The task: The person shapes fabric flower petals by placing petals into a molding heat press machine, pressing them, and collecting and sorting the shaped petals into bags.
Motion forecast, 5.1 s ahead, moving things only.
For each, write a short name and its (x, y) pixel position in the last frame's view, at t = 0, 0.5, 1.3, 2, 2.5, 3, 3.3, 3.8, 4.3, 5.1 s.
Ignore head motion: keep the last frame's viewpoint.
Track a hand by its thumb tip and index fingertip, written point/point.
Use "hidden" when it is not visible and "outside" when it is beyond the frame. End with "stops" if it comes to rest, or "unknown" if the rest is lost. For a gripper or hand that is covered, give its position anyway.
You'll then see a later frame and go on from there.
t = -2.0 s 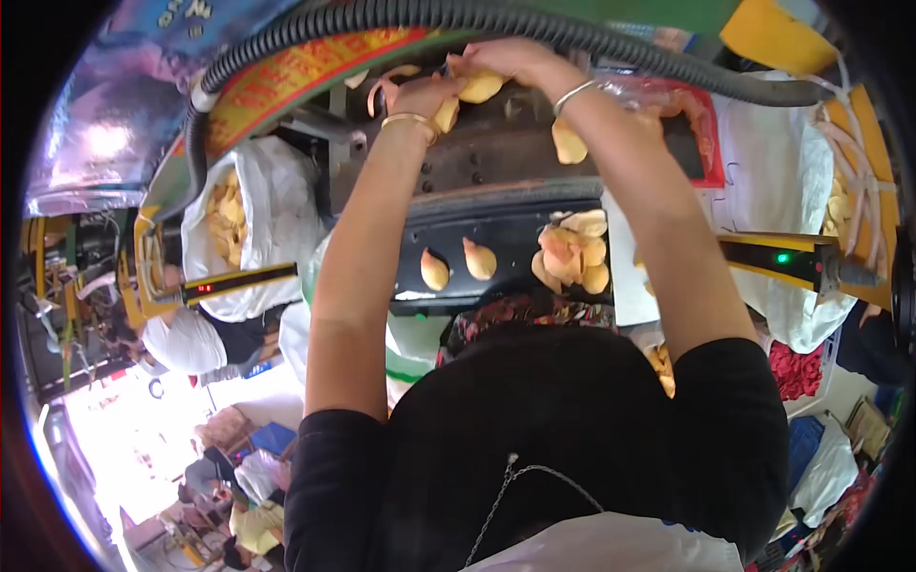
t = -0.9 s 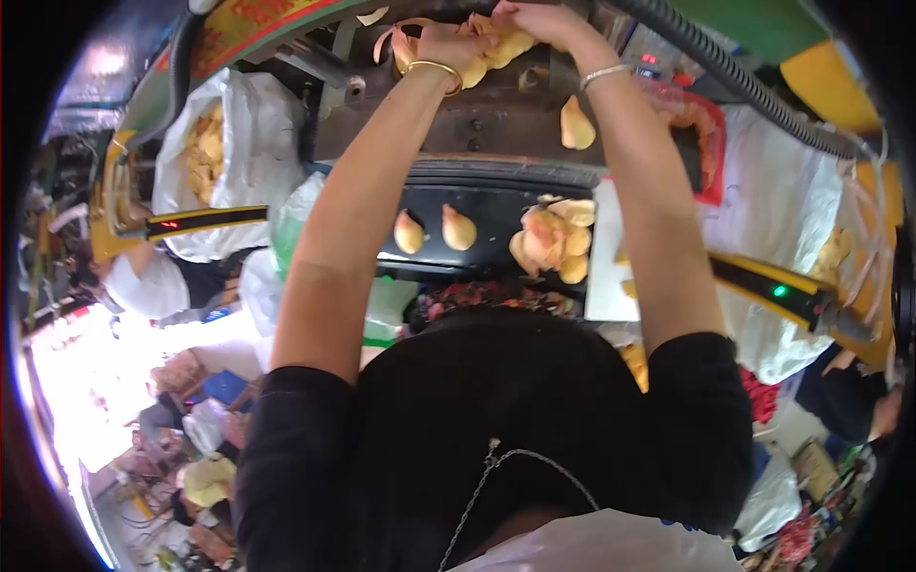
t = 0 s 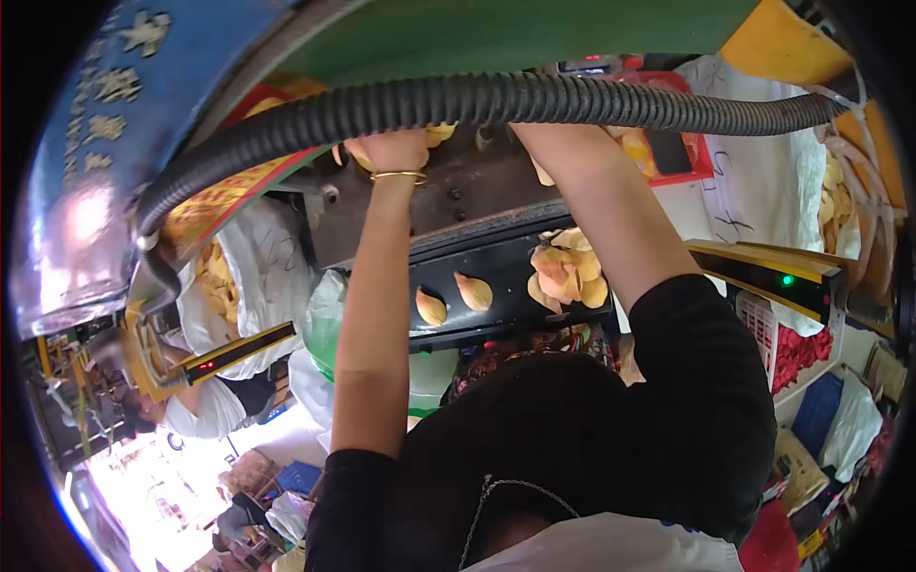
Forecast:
yellow-pink fabric petal stack: (438, 134) (438, 116) (416, 114) (420, 120) stops
yellow fabric petal stack: (358, 154) (408, 157) (367, 153) (377, 155) (385, 156) (386, 157) (384, 155) stops
left hand: (423, 107)/(406, 89) (417, 107)/(395, 93) (428, 128)/(413, 123) (393, 116)/(387, 111) (415, 83)/(404, 72) (400, 93)/(397, 85) (407, 90)/(403, 85) (423, 115)/(414, 94) (427, 113)/(411, 99) (428, 120)/(401, 97)
right hand: (478, 87)/(479, 67) (437, 75)/(435, 57) (435, 100)/(439, 88) (426, 130)/(429, 97) (428, 114)/(429, 75) (415, 90)/(407, 80) (430, 97)/(432, 93) (418, 92)/(411, 84) (440, 85)/(437, 74) (487, 141)/(483, 118)

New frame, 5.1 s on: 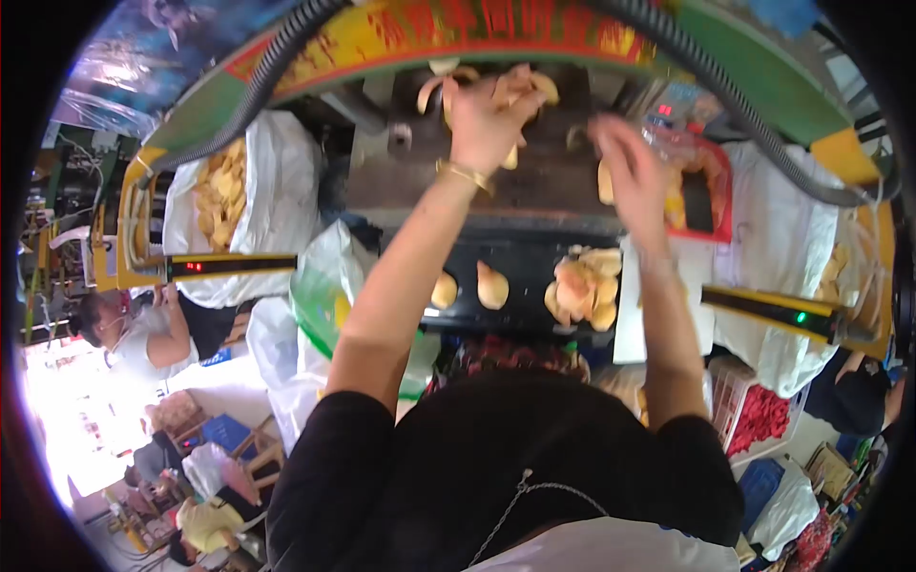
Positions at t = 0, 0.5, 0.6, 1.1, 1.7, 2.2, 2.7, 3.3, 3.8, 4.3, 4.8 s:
left hand: (548, 101)/(529, 71) (535, 71)/(539, 74) (504, 72)/(507, 80) (412, 343)/(403, 341) (423, 333)/(410, 332) (423, 331)/(409, 335) (575, 317)/(574, 309) (678, 311)/(689, 291) (666, 342)/(668, 322) (661, 337)/(667, 327) (641, 367)/(642, 354)
right hand: (601, 139)/(603, 119) (567, 26)/(563, 18) (533, 7)/(513, 1) (592, 357)/(595, 358) (570, 345)/(578, 349) (571, 346)/(578, 350) (692, 355)/(692, 352) (680, 350)/(712, 336) (678, 363)/(703, 350) (684, 360)/(698, 351) outside

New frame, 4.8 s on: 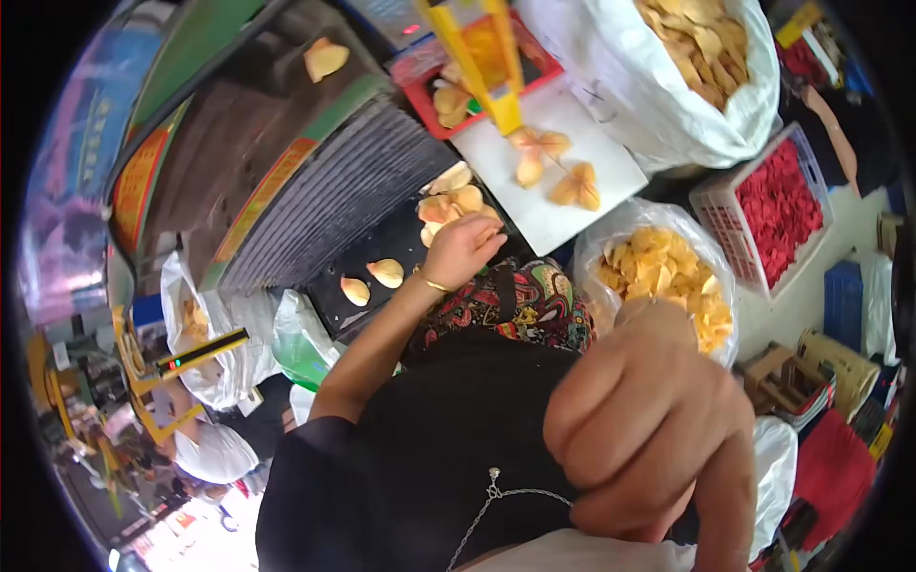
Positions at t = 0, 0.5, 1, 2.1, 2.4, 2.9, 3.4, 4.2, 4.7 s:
left hand: (505, 242)/(501, 229) (414, 286)/(410, 275) (396, 300)/(392, 292) (289, 333)/(292, 338) (227, 442)/(232, 445) (194, 385)/(231, 337) (315, 225)/(335, 206) (396, 300)/(400, 293) (408, 295)/(408, 290)
right hand: outside outside (334, 525)/(308, 519) (281, 452)/(272, 465) (326, 502)/(290, 495) (340, 387)/(336, 358) (467, 101)/(463, 93) (428, 85)/(433, 85) (446, 63)/(445, 66)

